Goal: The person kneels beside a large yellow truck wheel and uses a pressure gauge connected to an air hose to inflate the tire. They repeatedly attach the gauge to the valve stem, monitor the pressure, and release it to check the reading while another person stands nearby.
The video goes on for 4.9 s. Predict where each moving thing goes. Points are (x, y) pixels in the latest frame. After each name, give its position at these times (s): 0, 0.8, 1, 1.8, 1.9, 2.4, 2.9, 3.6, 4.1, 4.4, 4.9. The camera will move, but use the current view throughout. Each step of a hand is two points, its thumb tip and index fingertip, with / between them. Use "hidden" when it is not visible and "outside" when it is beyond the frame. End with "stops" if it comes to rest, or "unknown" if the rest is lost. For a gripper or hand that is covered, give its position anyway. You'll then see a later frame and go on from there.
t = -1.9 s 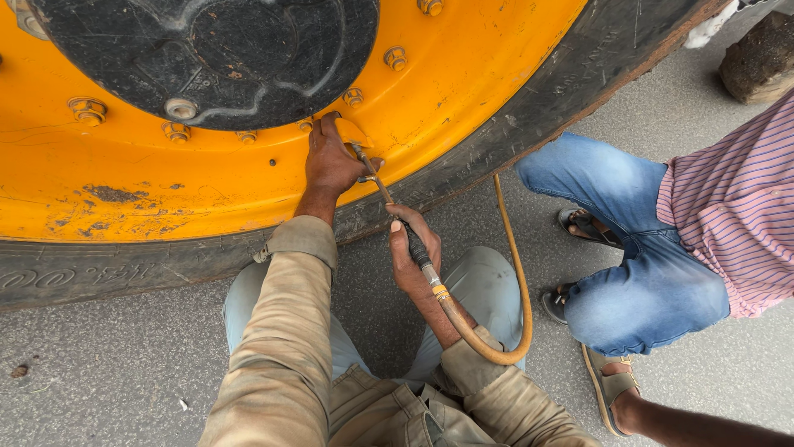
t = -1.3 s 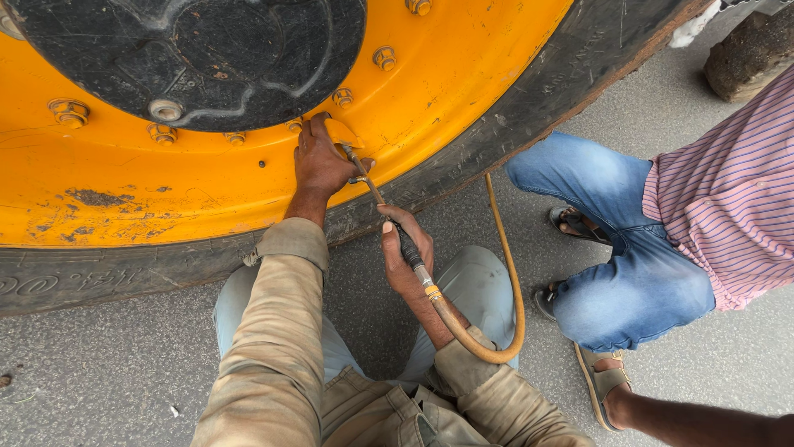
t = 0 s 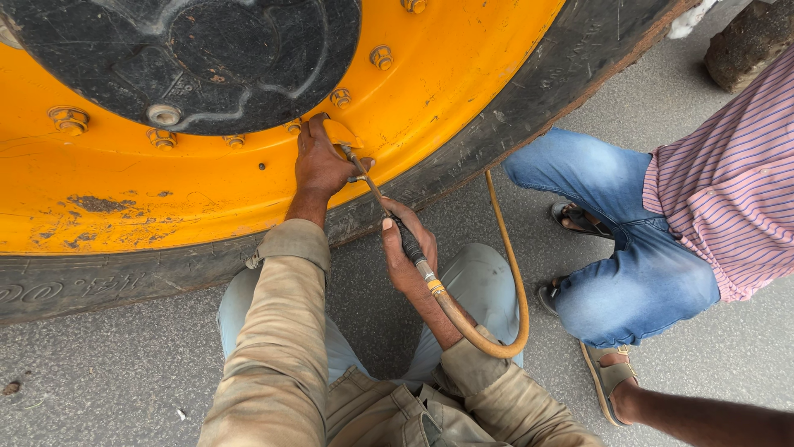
metal tire inflator gauge with yellow air hose: (409, 243) (422, 256) (422, 256) (418, 257) (416, 259) (417, 263) (421, 265) (418, 269) (423, 276) (428, 270) (420, 260)
left hand: (372, 168)/(321, 116) (370, 167)/(321, 116) (370, 167)/(321, 115) (369, 162)/(321, 111) (367, 165)/(318, 111) (367, 170)/(319, 116) (379, 165)/(327, 116) (354, 145)/(321, 118) (371, 160)/(322, 122) (368, 166)/(328, 114) (360, 163)/(323, 110)
right hand: (385, 221)/(384, 200) (402, 236)/(394, 222) (402, 236)/(392, 222) (402, 239)/(393, 223) (401, 242)/(389, 225) (401, 246)/(390, 231) (403, 245)/(391, 231) (404, 247)/(392, 232) (408, 255)/(396, 238) (410, 251)/(396, 235) (402, 239)/(389, 225)

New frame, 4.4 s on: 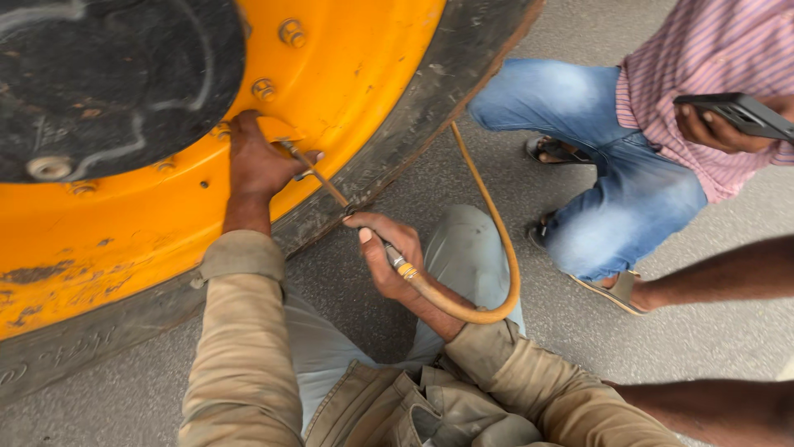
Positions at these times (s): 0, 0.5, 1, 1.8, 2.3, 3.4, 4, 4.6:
metal tire inflator gauge with yellow air hose: (390, 251) (377, 243) (365, 251) (360, 263) (362, 264) (360, 268) (360, 271) (366, 271)
left hand: (315, 158)/(256, 112) (306, 156)/(251, 110) (301, 157)/(240, 112) (304, 161)/(240, 112) (304, 161)/(241, 113) (304, 162)/(240, 116) (302, 164)/(242, 115) (306, 165)/(249, 121)
right hand: (365, 236)/(349, 223) (351, 226)/(337, 215) (342, 235)/(329, 221) (338, 246)/(328, 232) (340, 247)/(328, 233) (338, 250)/(326, 237) stops

